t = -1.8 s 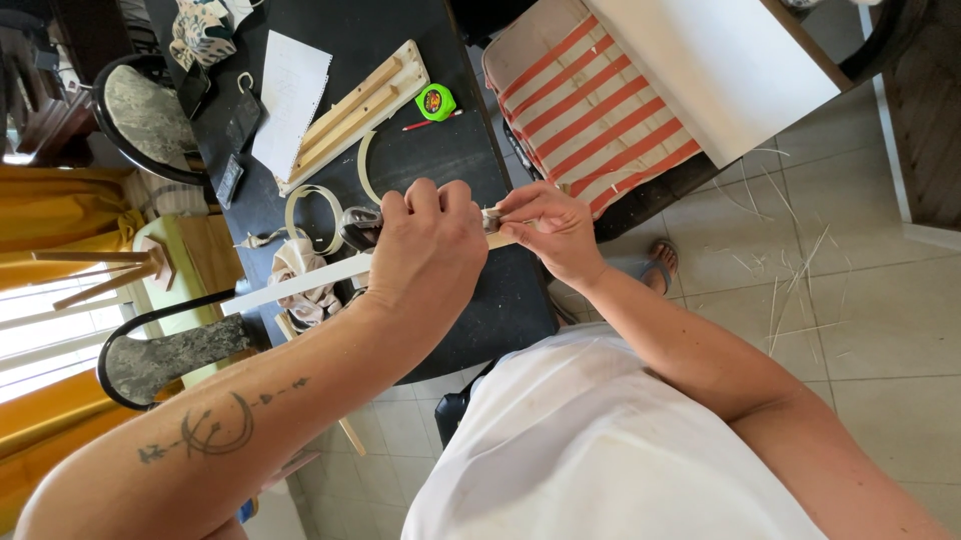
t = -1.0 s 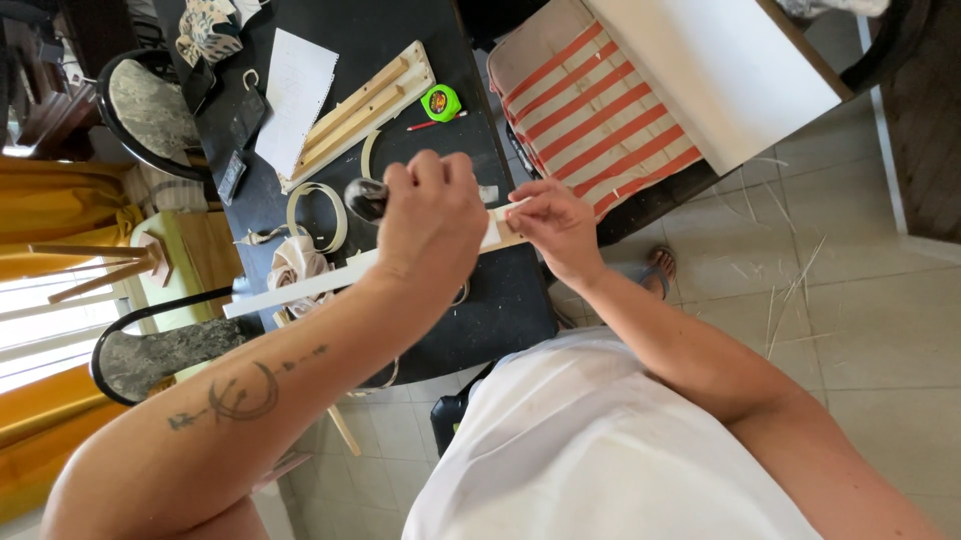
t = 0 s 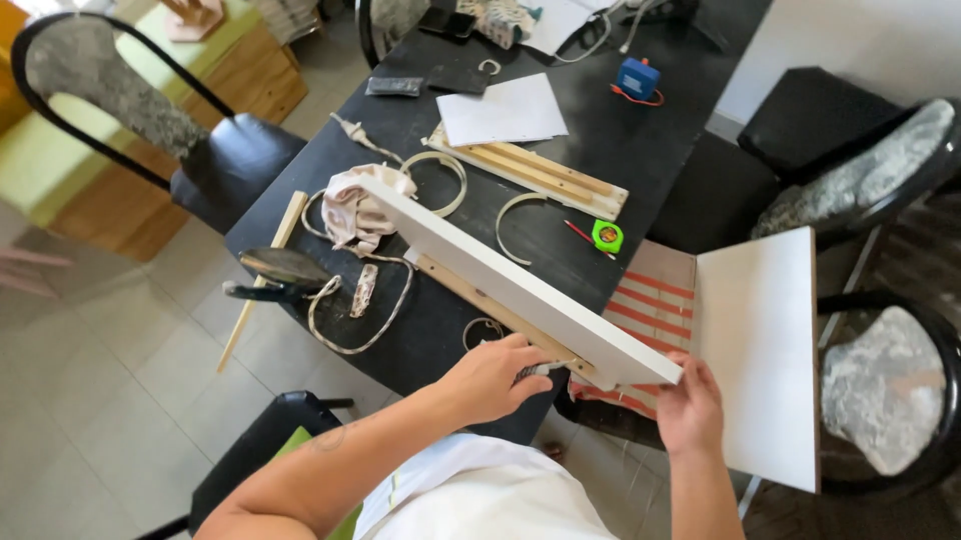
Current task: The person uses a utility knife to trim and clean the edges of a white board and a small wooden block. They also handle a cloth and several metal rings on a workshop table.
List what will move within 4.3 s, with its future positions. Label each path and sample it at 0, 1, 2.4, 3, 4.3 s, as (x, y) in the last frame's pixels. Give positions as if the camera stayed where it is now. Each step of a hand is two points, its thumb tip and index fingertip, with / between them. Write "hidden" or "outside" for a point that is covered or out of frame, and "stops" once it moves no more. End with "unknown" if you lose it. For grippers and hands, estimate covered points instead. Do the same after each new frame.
grey and black utility knife: (529, 369) (354, 328) (358, 316) (349, 327) (249, 278)
white rectangular board: (518, 289) (355, 224) (356, 222) (375, 235) (357, 231)
left hand: (548, 381)/(553, 362) (352, 328)/(368, 324) (351, 317)/(369, 316) (338, 330)/(359, 329) (271, 277)/(257, 266)
right hand: (691, 361)/(676, 362) (370, 180)/(359, 174) (377, 172)/(361, 181) (377, 173)/(379, 182) (385, 202)/(385, 179)

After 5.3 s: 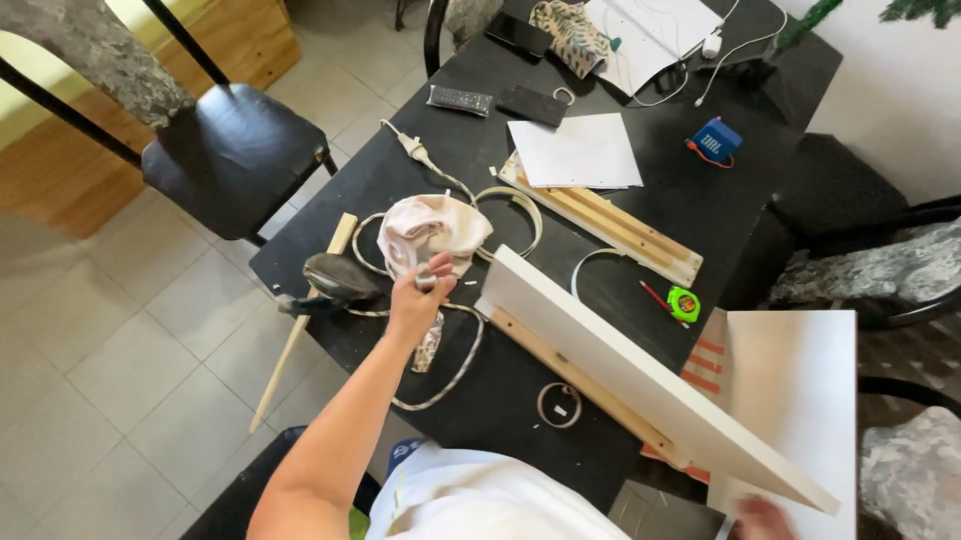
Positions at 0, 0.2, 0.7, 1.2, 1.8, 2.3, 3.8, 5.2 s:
grey and black utility knife: (422, 274) (444, 276) (421, 383) (369, 388) (444, 242) (476, 236) outside outside
white rectangular board: (638, 375) (639, 374) (639, 374) (639, 374) (642, 378) (648, 353) outside outside
small ring of edge banding: (559, 405) (559, 405) (519, 415) hidden hidden hidden hidden hidden
left hand: (450, 277)/(439, 256) (469, 274)/(464, 268) (444, 385)/(438, 385) (395, 392)/(392, 392) (482, 254)/(475, 237) (500, 246)/(489, 246) outside outside
right hand: (708, 504)/(723, 493) (622, 466)/(632, 448) (544, 423)/(536, 423) (455, 318)/(449, 300) (706, 460)/(732, 483) (748, 449)/(757, 442) (506, 431)/(522, 409) (500, 511)/(500, 478)

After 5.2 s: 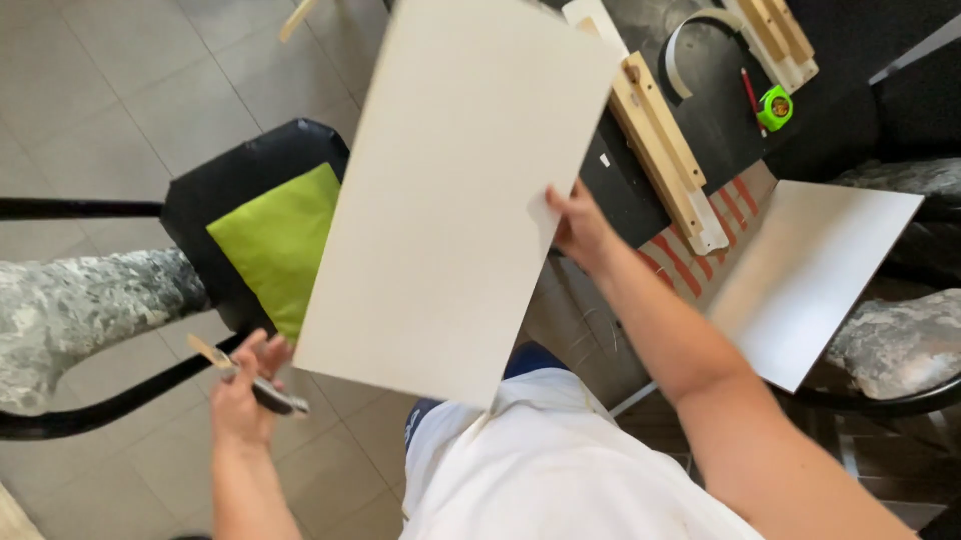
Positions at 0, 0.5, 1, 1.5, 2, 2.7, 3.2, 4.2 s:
grey and black utility knife: (255, 384) (418, 322) (466, 338) (454, 300) (460, 256) (369, 175) (364, 82) (361, 99)
white rectangular board: (451, 195) (457, 180) (508, 217) (509, 198) (532, 172) (528, 167) (518, 143) (517, 137)
left hand: (241, 349)/(261, 334) (400, 290)/(416, 301) (452, 299)/(464, 320) (447, 265)/(452, 287) (458, 213)/(456, 235) (377, 145)/(377, 156) (385, 78)/(363, 89) (400, 95)/(383, 111)
right hand: (539, 186)/(544, 166) (514, 132)/(518, 122) (518, 171)/(523, 168) (529, 141)/(541, 140) (568, 131)/(582, 125) (523, 154)/(529, 112) stops

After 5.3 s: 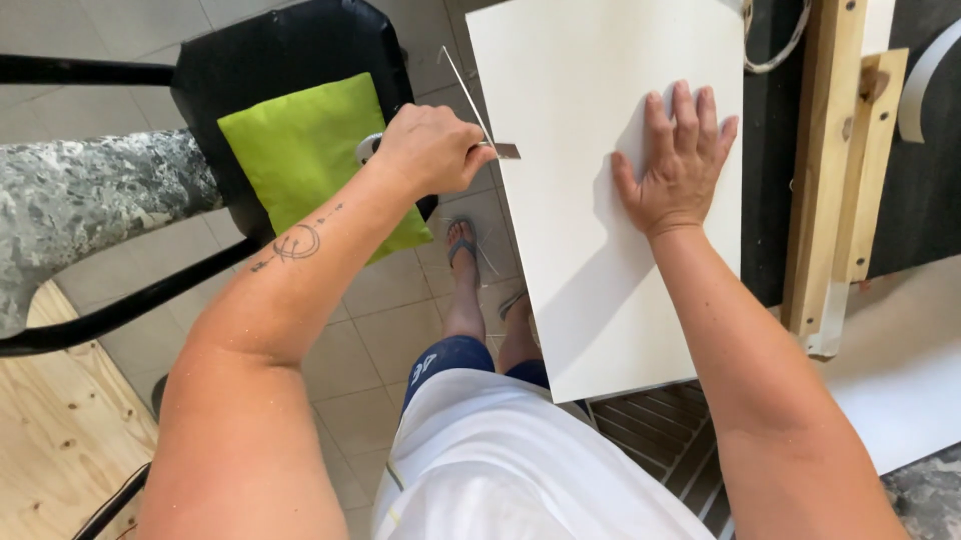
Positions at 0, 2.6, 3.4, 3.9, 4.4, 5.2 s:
grey and black utility knife: (435, 150) (495, 245) (469, 185) (451, 84) (412, 24) (411, 15)
white rectangular board: (616, 187) (614, 238) (617, 191) (621, 196) (618, 191) (621, 188)
left hand: (489, 148)/(457, 159) (516, 238)/(498, 260) (512, 173)/(484, 188) (491, 54)/(467, 79) outside/(421, 32) (469, 3)/(437, 27)

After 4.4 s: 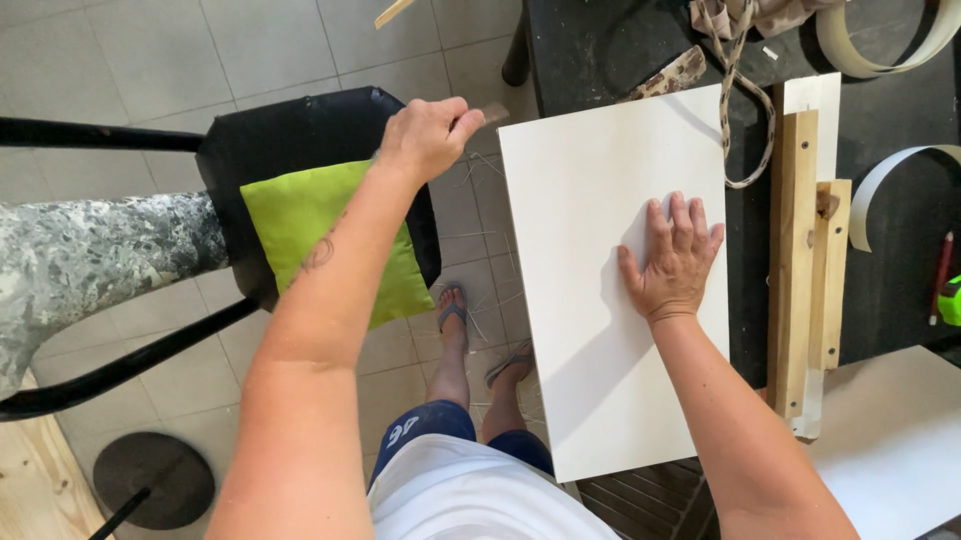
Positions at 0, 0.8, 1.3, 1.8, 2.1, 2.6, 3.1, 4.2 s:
grey and black utility knife: (443, 129) (441, 118) (450, 144) (455, 183) (462, 212) (534, 222) (696, 185) (687, 182)
white rectangular board: (619, 279) (621, 276) (621, 276) (617, 278) (617, 270) (611, 279) (616, 303) (619, 292)
small mottled sanding block: (668, 77) (668, 77) (668, 77) (668, 77) (668, 77) (668, 77) (668, 77) (665, 54)
left hand: (475, 113)/(450, 135) (493, 116)/(463, 132) (503, 143)/(476, 149) (504, 184)/(479, 191) (510, 217)/(484, 222) (565, 217)/(541, 226) (702, 124)/(685, 110) (659, 55)/(648, 56)

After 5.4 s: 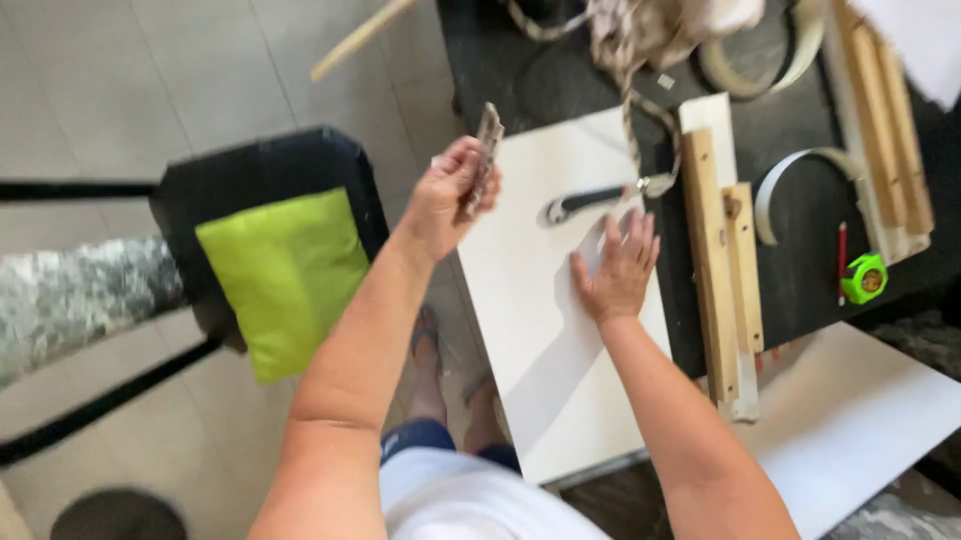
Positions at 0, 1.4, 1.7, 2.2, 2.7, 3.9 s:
white rectangular board: (563, 293) (570, 285) (568, 281) (568, 266) (568, 276) (577, 316)
small mottled sanding block: (482, 159) (479, 166) (482, 185) (498, 265) (505, 291) (533, 447)
left hand: (477, 150)/(490, 157) (482, 160)/(458, 187) (486, 175)/(453, 200) (498, 258)/(465, 272) (501, 287)/(469, 301) (534, 435)/(498, 446)
right hand: (571, 254)/(607, 220) (572, 259)/(614, 216) (571, 259)/(614, 217) (573, 258)/(613, 217) (570, 259)/(617, 216) (583, 244)/(635, 217)

